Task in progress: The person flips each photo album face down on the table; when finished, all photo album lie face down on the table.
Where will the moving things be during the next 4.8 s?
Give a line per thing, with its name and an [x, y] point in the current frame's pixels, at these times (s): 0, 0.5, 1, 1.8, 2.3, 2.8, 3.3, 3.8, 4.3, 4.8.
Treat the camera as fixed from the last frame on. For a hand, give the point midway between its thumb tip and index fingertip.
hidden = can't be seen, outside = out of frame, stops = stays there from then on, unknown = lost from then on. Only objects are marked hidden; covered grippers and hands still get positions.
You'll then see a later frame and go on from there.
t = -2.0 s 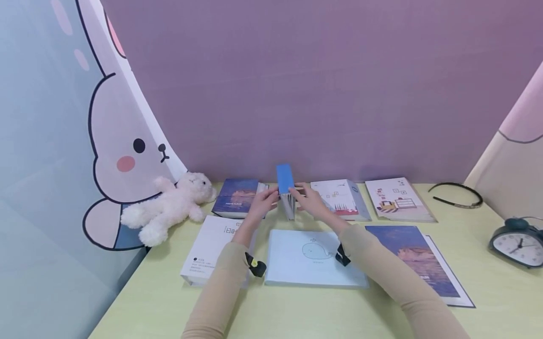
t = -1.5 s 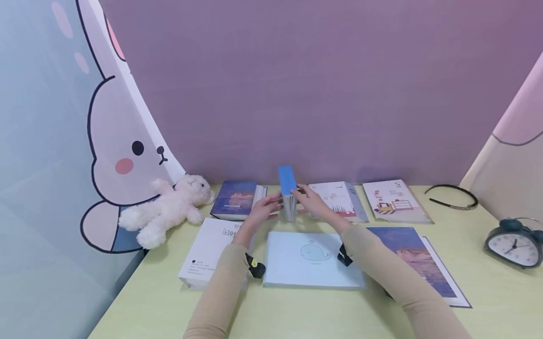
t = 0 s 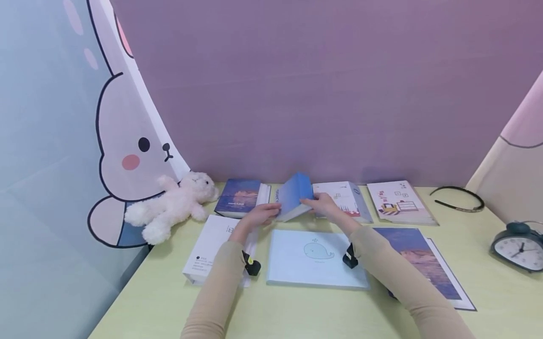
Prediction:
left hand: [278, 208] [274, 205] [272, 204] [273, 207] [276, 207] [276, 207] [276, 208] [269, 200] [243, 191] [220, 191]

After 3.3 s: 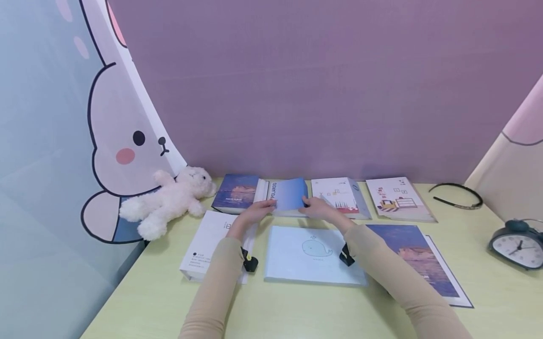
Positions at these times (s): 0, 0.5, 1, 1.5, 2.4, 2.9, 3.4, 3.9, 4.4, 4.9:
left hand: [274, 204] [267, 196] [241, 187] [217, 187] [204, 191] [210, 197] [210, 200] [215, 210] [213, 207] [207, 190]
right hand: [299, 203] [300, 196] [290, 191] [267, 193] [244, 200] [245, 206] [247, 206] [246, 210] [244, 207] [237, 202]

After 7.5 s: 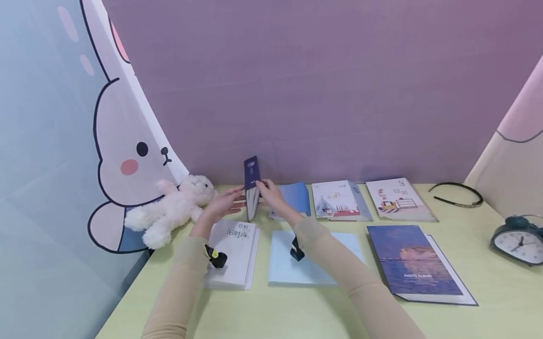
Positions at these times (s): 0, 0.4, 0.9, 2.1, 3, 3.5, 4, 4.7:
small navy seascape album: [252, 187] [249, 191] [246, 194] [243, 200] stops
left hand: [240, 190] [237, 197] [233, 204] [234, 208] stops
right hand: [256, 180] [255, 186] [256, 194] [250, 206] [250, 208] [251, 208] [251, 207] [271, 198]

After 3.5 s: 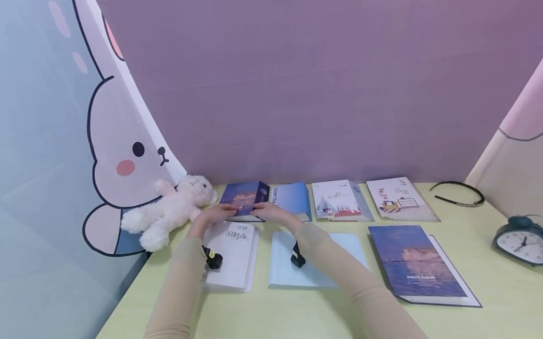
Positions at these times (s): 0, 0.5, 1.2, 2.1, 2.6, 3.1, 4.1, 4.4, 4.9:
right hand: [250, 209] [251, 208] [271, 198] [328, 207] [356, 222] [380, 238] [408, 271] [407, 272] [409, 280]

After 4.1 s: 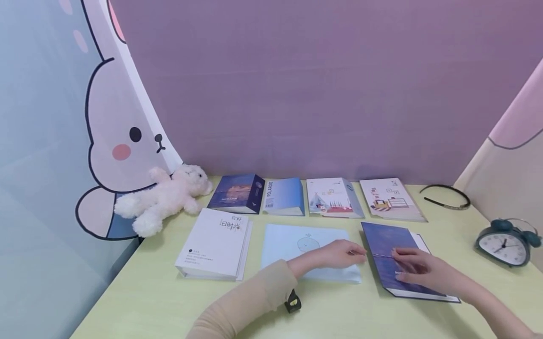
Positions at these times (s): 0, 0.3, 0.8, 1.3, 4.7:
large navy seascape album: [405, 261] [401, 260] [399, 259] [399, 259] [406, 246]
left hand: [366, 257] [371, 257] [373, 255] [375, 259] [392, 259]

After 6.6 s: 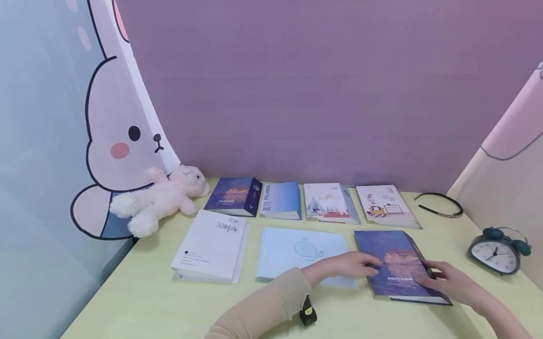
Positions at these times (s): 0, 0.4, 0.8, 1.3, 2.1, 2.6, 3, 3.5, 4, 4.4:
left hand: [381, 268] [379, 267] [380, 265] [379, 264] [380, 264] [363, 255] [330, 237] [297, 232] [274, 234] [266, 237]
right hand: [420, 270] [418, 268] [417, 266] [416, 265] [416, 265] [405, 254] [373, 247] [336, 244] [312, 247] [304, 251]

